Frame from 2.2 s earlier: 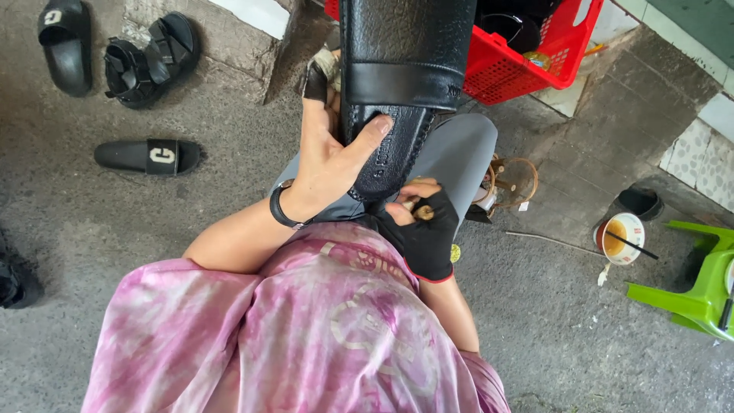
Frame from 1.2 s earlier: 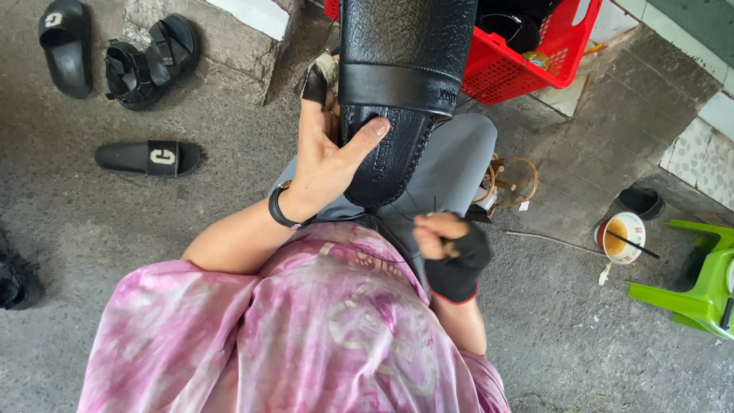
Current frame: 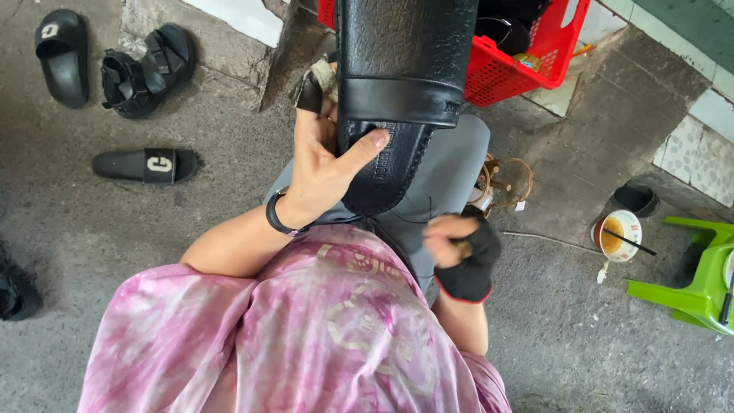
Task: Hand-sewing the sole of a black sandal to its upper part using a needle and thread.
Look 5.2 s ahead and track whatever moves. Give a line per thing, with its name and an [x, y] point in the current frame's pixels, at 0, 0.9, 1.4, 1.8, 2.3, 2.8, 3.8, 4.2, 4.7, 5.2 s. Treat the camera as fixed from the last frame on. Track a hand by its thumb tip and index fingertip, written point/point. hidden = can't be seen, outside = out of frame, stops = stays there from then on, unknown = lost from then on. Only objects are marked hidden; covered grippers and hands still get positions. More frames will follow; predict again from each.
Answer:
black slide sandal: [401, 80] [424, 160] [407, 173] [405, 171] [395, 175] [381, 165] [386, 168] [385, 169] [390, 174] [391, 176]
wooden-handled sewing awl: [463, 248] [483, 209] [437, 194] [454, 195] [425, 197] hidden hidden hidden [401, 241] [394, 242]
black thread: [407, 220] hidden hidden hidden hidden hidden [372, 94] [358, 96] [351, 96] [366, 99]
left hand: [384, 134]/[335, 63] [398, 159]/[406, 180] [381, 233]/[373, 207] [362, 198]/[365, 214] [284, 158]/[252, 150] [358, 236]/[336, 211] [359, 240]/[338, 227] [364, 241]/[342, 229] [366, 255]/[351, 216] [367, 250]/[353, 222]
right hand: [432, 235]/[428, 232] [466, 186]/[459, 187] [411, 182]/[409, 181] [424, 180]/[423, 176] [401, 186]/[407, 168] [378, 247]/[377, 223] [381, 242]/[379, 219] [383, 237]/[379, 210] [394, 247]/[410, 219] [389, 251]/[396, 222]

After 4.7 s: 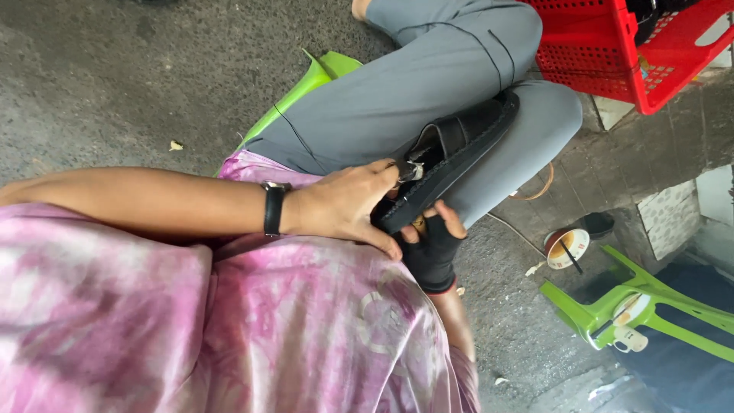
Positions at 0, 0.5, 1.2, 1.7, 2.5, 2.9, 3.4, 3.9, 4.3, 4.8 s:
black slide sandal: [453, 155] [452, 156] [452, 151] [451, 148] [462, 164] [462, 161] [460, 159] [473, 152] [475, 149] [470, 156]
wooden-handled sewing awl: [420, 223] [415, 224] [409, 222] [408, 222] [417, 241] [416, 236] hidden hidden hidden [508, 256]
black thread: [476, 44] [483, 50] [480, 48] [482, 49] [491, 59] [498, 62] [501, 66] [501, 62] [502, 59] [456, 237]
left hand: [404, 262]/[394, 194] [398, 243]/[389, 197] [390, 235]/[366, 198] [389, 234]/[367, 198] [399, 245]/[373, 212] [406, 207]/[391, 206] [395, 207]/[386, 197] [426, 243]/[445, 187] [415, 238]/[447, 179] [413, 258]/[440, 162]
right hand: [409, 225]/[439, 203] [404, 229]/[427, 205] [398, 224]/[418, 203] [400, 226]/[406, 211] [406, 238]/[429, 226] [399, 237]/[425, 220] [416, 238]/[423, 217] [441, 243]/[444, 220] [489, 260]/[469, 253] [481, 258]/[491, 250]

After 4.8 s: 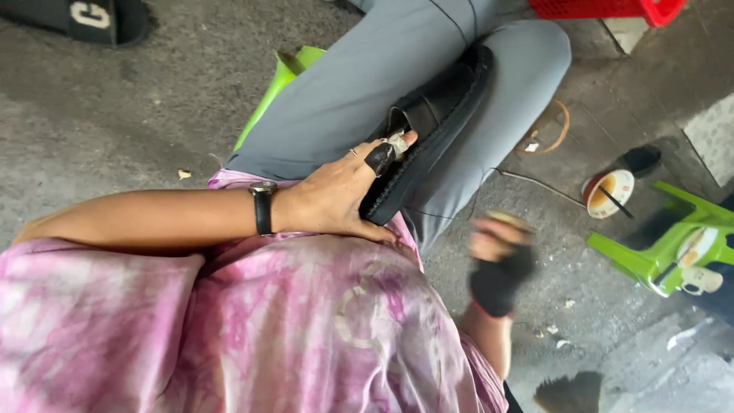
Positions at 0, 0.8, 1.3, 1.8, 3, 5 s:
black slide sandal: [434, 128] [438, 131] [448, 136] [426, 82] [438, 71] [439, 60]
wooden-handled sewing awl: [505, 223] [479, 213] [450, 236] [463, 231] [463, 235] [451, 224]
left hand: [396, 246]/[405, 142] [394, 249]/[407, 169] [402, 185]/[400, 118] [425, 195]/[432, 142] [415, 182]/[428, 130] [360, 130]/[356, 118]
right hand: [477, 230]/[486, 220] [461, 202]/[467, 189] [417, 242]/[447, 198] [436, 226]/[458, 181] [489, 217]/[462, 181] [438, 232]/[438, 189]

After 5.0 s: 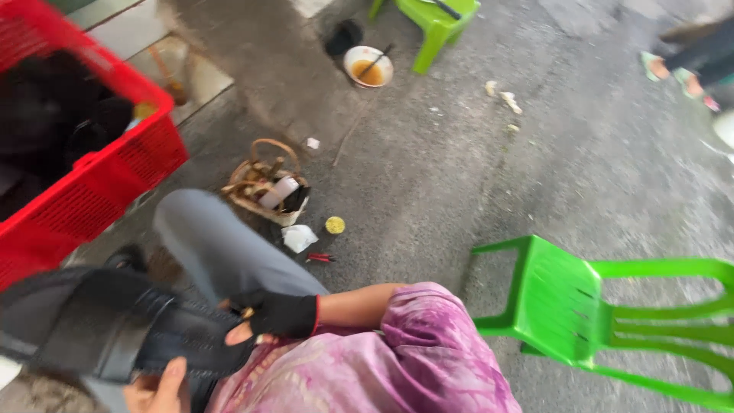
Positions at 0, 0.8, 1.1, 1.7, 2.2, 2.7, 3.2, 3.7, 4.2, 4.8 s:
black slide sandal: [97, 327] [126, 258] [25, 263] outside hidden hidden hidden hidden hidden hidden
wooden-handled sewing awl: [245, 312] [195, 287] [176, 278] outside outside outside [194, 247] [158, 236] [16, 162] outside
left hand: [183, 362]/[176, 362] [195, 349]/[156, 318] [224, 360]/[198, 336] [242, 351]/[234, 337] [230, 326]/[244, 318] unknown
right hand: [229, 341]/[214, 321] [220, 282]/[211, 265] [180, 305]/[150, 290] outside outside outside [160, 237]/[156, 233] [130, 224]/[117, 220] [23, 172]/[24, 176] outside

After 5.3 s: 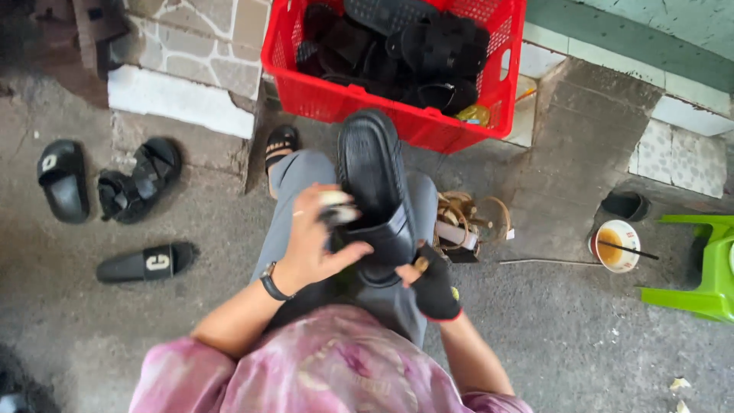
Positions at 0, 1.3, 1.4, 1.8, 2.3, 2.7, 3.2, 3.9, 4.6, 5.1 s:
black slide sandal: [376, 197] [368, 238] [368, 238] [368, 238] [368, 238] [377, 239] [372, 253] [374, 257] [369, 246] [373, 244]
wooden-handled sewing awl: [420, 265] hidden hidden hidden [385, 166] [402, 184] [399, 195] [397, 205] [390, 199] [384, 194]
black thread: hidden [468, 297] [464, 305] [410, 270] [359, 236] [328, 215] [319, 206] [308, 195] stops
left hand: [369, 245]/[343, 221] [399, 265]/[381, 243] [403, 264]/[386, 252] [125, 154]/[131, 164] [273, 199]/[258, 199] [386, 232]/[370, 228] [347, 212]/[326, 223] [385, 232]/[366, 200] [379, 217]/[360, 201] [379, 220]/[356, 203]
right hand: [405, 261]/[407, 253] [588, 390]/[547, 372] [592, 394]/[553, 379] [464, 222]/[462, 209] [365, 170]/[375, 156] [385, 180]/[387, 173] [382, 188]/[388, 176] [408, 212]/[387, 199] [401, 198]/[373, 186] [390, 200]/[375, 181]

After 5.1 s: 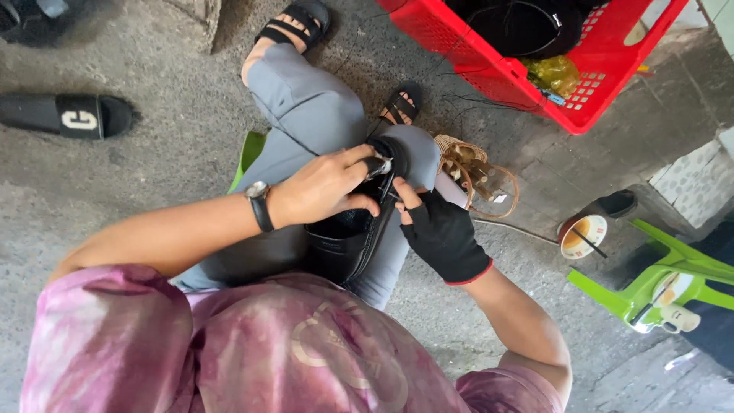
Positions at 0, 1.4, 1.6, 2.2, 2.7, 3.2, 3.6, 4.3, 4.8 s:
wooden-handled sewing awl: [399, 200] [399, 196] [396, 192] [397, 198] [405, 197] [420, 217] [420, 214] hidden hidden
black thread: [298, 141] [300, 141] [301, 150] [300, 158] [295, 165] [292, 170] [380, 195] [524, 208] [412, 193]
left hand: [379, 213]/[358, 181] [375, 193]/[367, 176] [375, 212]/[352, 204] [364, 201]/[378, 196] [383, 218]/[382, 174] [385, 218]/[372, 174] [355, 224]/[344, 213] [335, 153]/[293, 150] [362, 203]/[348, 183]
right hand: [404, 207]/[394, 178] [397, 204]/[398, 181] [397, 202]/[399, 182] [391, 206]/[394, 182] [418, 216]/[395, 193] [395, 220]/[397, 212] [399, 214]/[398, 215] [604, 221]/[621, 213] [459, 197]/[472, 167]

